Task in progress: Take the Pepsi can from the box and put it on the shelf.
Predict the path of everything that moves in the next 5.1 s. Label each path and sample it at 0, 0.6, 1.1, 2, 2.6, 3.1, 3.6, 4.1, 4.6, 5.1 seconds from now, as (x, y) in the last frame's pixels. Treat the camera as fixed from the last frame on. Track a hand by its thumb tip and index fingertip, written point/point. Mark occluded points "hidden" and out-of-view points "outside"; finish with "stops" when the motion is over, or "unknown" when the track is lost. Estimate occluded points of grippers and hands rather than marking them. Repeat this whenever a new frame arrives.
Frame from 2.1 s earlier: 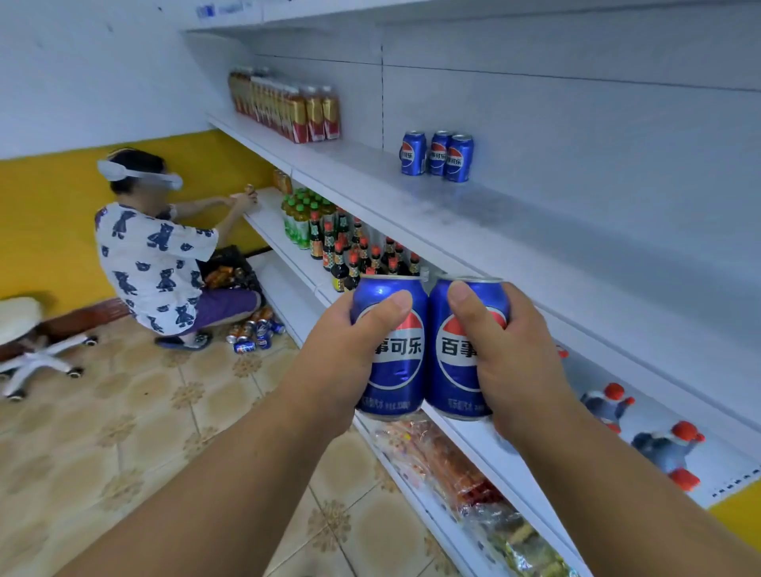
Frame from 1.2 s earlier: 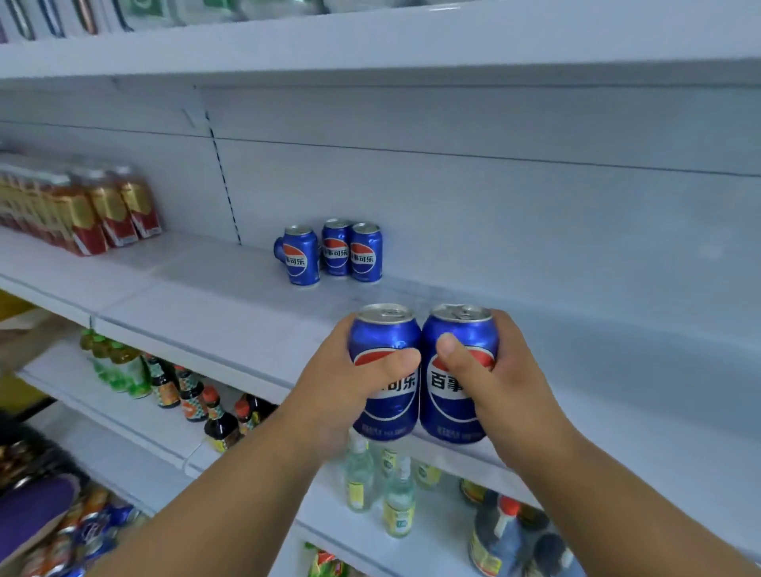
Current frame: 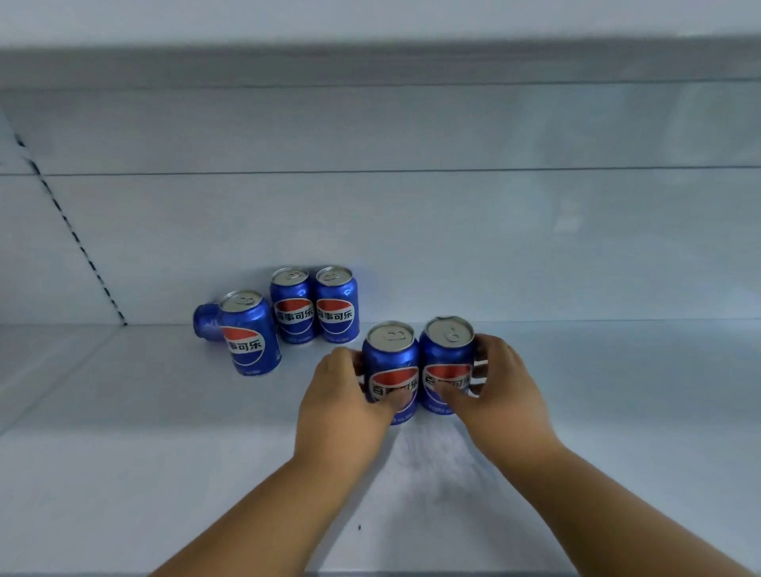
blue Pepsi can: (391, 371) (383, 318) (379, 306) (382, 303) (382, 303) hidden hidden hidden hidden hidden
blue Pepsi can: (447, 365) (429, 313) (424, 305) (425, 304) (425, 304) hidden hidden hidden hidden hidden
left hand: (407, 389)/(370, 363) (392, 326)/(362, 318) (365, 324)/(363, 323) (391, 320)/(370, 318) (614, 380)/(591, 349) unknown
right hand: (437, 382)/(461, 340) (419, 325)/(445, 295) (420, 315)/(441, 283) (419, 321)/(461, 282) (614, 386)/(657, 337) unknown

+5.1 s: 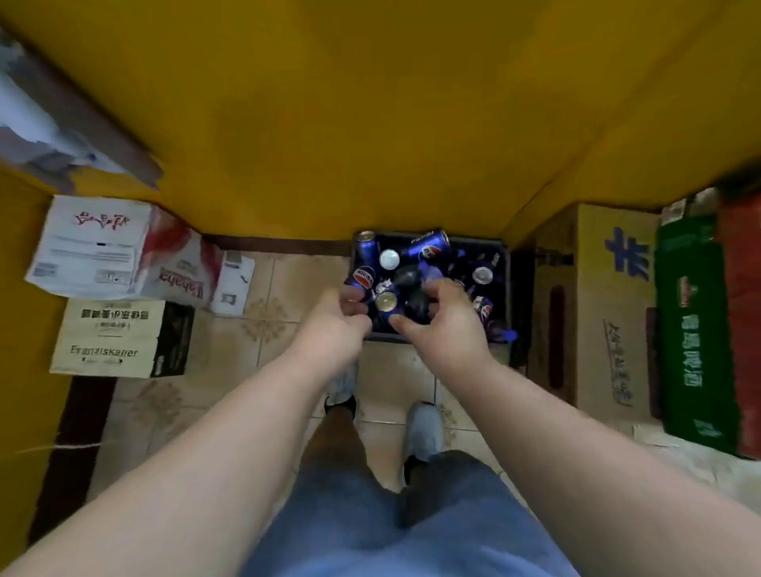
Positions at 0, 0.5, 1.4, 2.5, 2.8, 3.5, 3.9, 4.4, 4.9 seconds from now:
blue Pepsi can: (385, 305) (385, 305) (409, 309) (526, 195) outside hidden hidden hidden hidden
blue Pepsi can: (483, 272) (483, 272) (483, 272) outside outside hidden hidden hidden hidden
left hand: (365, 320)/(363, 294) (361, 318)/(365, 306) (426, 306)/(409, 293) (663, 101)/(579, 165) outside unknown
right hand: (390, 315)/(419, 286) (370, 314)/(395, 295) (450, 271)/(462, 277) outside unknown

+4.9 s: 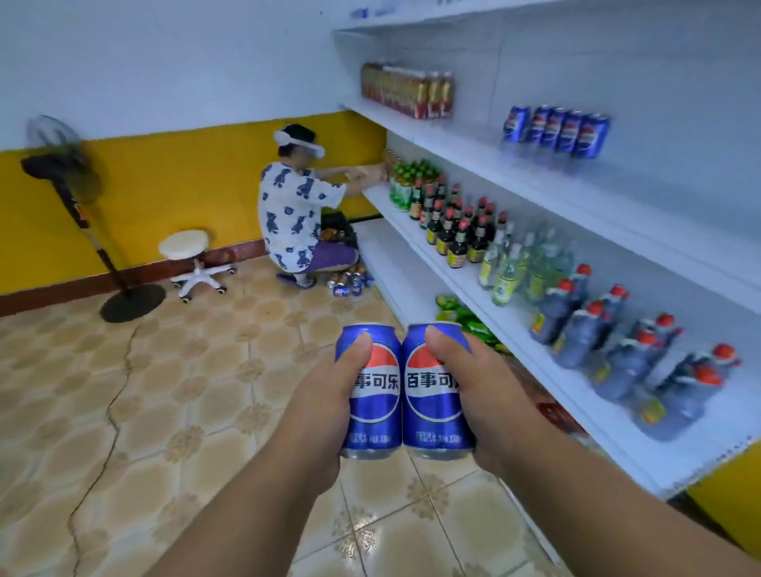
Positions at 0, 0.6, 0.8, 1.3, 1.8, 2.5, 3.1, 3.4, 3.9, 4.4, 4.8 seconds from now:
blue Pepsi can: (370, 390) (456, 236) (451, 199) (476, 148) (518, 129) (531, 129) (547, 125) (548, 126) (546, 123) (531, 103) hidden
blue Pepsi can: (438, 389) (497, 246) (485, 214) (504, 165) (546, 149) (558, 147) (578, 146) stops
left hand: (373, 339)/(388, 347) (464, 205)/(466, 222) (460, 175)/(462, 192) (493, 131)/(492, 150) (532, 138)/(530, 125) (534, 148)/(535, 133) (550, 141)/(553, 129) (550, 142)/(552, 130) (550, 140)/(551, 132) (561, 110)/(566, 100) (595, 151)/(613, 145)
right hand: (421, 335)/(413, 341) (497, 206)/(488, 220) (484, 179)/(481, 194) (499, 136)/(511, 148) (534, 132)/(555, 129) (542, 151)/(564, 138) (563, 147)/(584, 140) (564, 147)/(584, 139) (562, 143)/(584, 139) (570, 121)/(598, 113) (612, 177)/(652, 178)

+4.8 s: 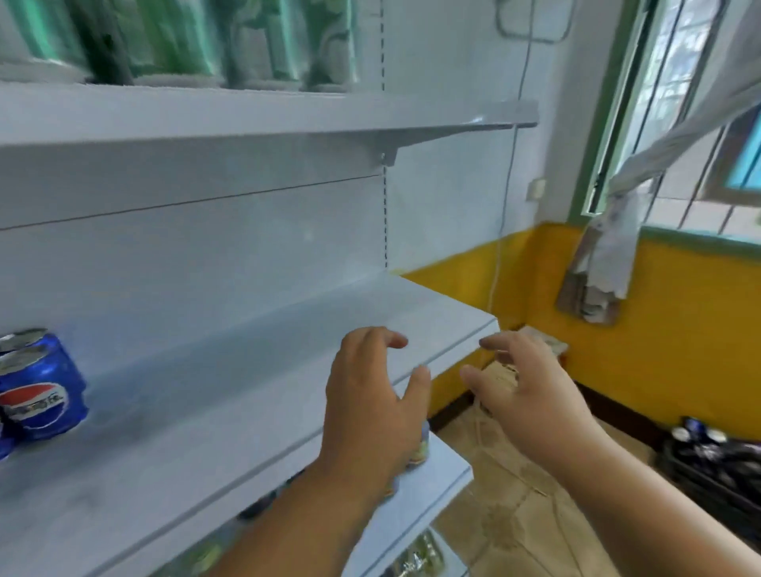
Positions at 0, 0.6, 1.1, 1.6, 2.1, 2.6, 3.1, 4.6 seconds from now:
blue Pepsi can: hidden hidden hidden hidden (684, 428) (684, 428) (684, 428) (668, 433)
left hand: (422, 363)/(409, 341) outside outside outside outside (746, 339)/(743, 342) (728, 392)/(716, 394) (684, 418)/(673, 428)
right hand: (459, 366)/(475, 335) outside outside outside outside (757, 357)/outside (716, 411)/(724, 419) (696, 436)/(713, 427)

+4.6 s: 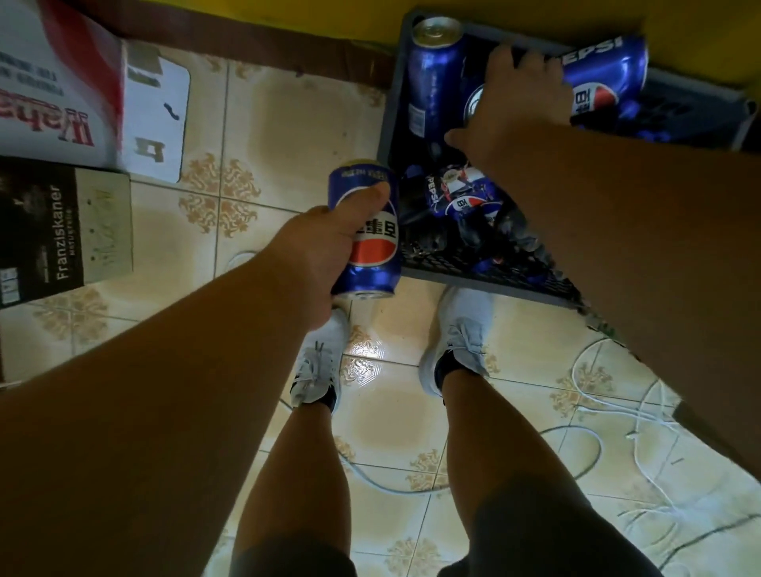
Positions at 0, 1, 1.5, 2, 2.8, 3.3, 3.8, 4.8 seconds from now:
blue Pepsi can: (364, 230) (341, 281) hidden hidden hidden hidden hidden hidden
blue Pepsi can: (482, 105) (673, 207) hidden hidden hidden hidden hidden hidden

